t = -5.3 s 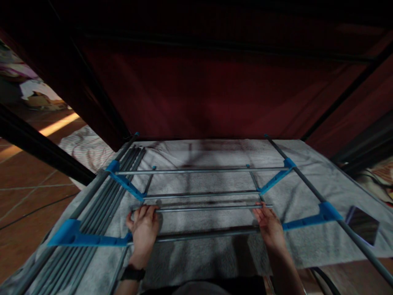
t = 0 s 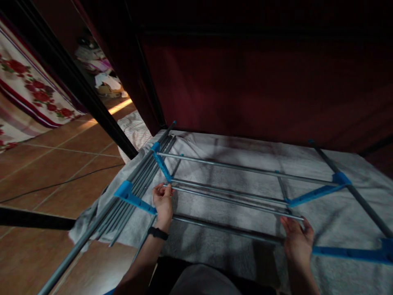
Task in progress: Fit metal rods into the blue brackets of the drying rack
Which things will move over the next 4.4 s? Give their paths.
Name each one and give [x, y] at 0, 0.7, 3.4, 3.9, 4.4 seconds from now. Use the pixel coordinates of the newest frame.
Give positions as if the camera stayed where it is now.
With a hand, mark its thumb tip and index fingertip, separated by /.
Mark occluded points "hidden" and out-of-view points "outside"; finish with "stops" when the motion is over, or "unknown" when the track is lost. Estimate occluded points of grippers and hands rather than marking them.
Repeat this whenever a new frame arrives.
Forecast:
right hand: [291, 220]/[303, 220] [294, 221]/[305, 220] [299, 208]/[300, 205] [299, 206]/[300, 211] [293, 211]/[296, 215]

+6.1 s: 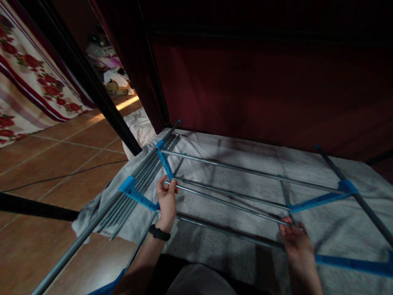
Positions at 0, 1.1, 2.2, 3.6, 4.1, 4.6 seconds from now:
silver metal rod: [218, 200] [205, 188] [190, 134] [225, 191] [228, 188] [230, 186]
left hand: [175, 181]/[168, 178] [197, 181]/[193, 175] [213, 190]/[216, 190] [203, 193]/[211, 187] [210, 189]/[215, 184] [211, 186]/[218, 182]
right hand: [290, 226]/[298, 225] [280, 218]/[281, 214] [234, 211]/[232, 205] [289, 201]/[288, 200] [293, 196]/[292, 196] [294, 195]/[295, 196]

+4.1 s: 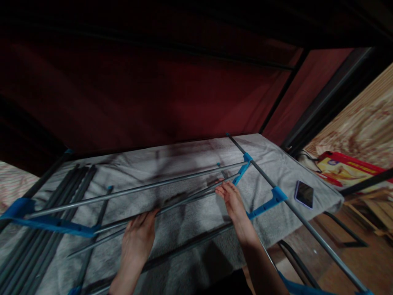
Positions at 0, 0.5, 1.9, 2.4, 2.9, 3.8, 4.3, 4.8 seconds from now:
silver metal rod: [171, 207] [173, 204] [177, 200] [177, 198] [175, 198] [169, 198] [170, 200] [171, 196]
left hand: [152, 220]/[158, 210] [152, 216]/[160, 205] [156, 213]/[161, 203] [154, 213]/[161, 201] [153, 212]/[161, 200] [152, 209]/[159, 199] [55, 257]/[52, 254] [18, 236]/[62, 221]
right hand: [223, 184]/[224, 183] [224, 182]/[226, 182] [240, 182]/[245, 173] [239, 183]/[243, 173] [240, 183]/[243, 174] [193, 199]/[183, 191] [196, 196]/[184, 192] [198, 196]/[186, 191]

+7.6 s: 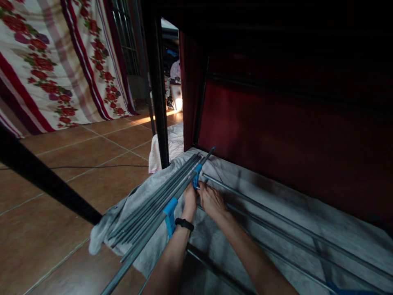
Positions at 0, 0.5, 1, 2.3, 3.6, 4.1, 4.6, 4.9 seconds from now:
silver metal rod: [258, 220] [260, 222] [264, 223] [267, 224] [272, 221] [278, 225] stops
right hand: [200, 190]/[198, 185] [200, 190]/[200, 180] [219, 198]/[215, 185] [226, 194]/[225, 194] [340, 278]/[347, 267] outside outside outside

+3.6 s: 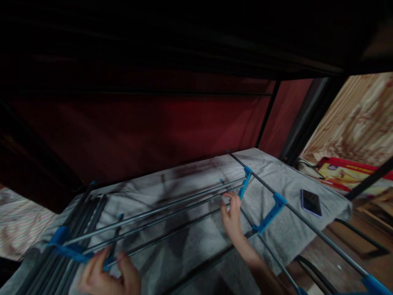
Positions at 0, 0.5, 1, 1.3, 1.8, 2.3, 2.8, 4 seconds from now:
silver metal rod: [178, 211] [189, 206] [190, 206] [190, 206] [189, 206] [189, 206] [189, 206] [183, 210]
left hand: [136, 247]/[125, 237] [189, 203]/[189, 195] [186, 201]/[189, 194] [183, 202]/[188, 194] [183, 201]/[187, 193] [183, 201]/[187, 194] [185, 200]/[187, 193] [176, 207]/[175, 204]
right hand: [225, 204]/[224, 195] [245, 180]/[246, 172] [244, 178]/[243, 174] [243, 178]/[242, 172] [243, 177]/[243, 171] [243, 177]/[243, 171] [243, 178]/[242, 172] [242, 182]/[243, 179]

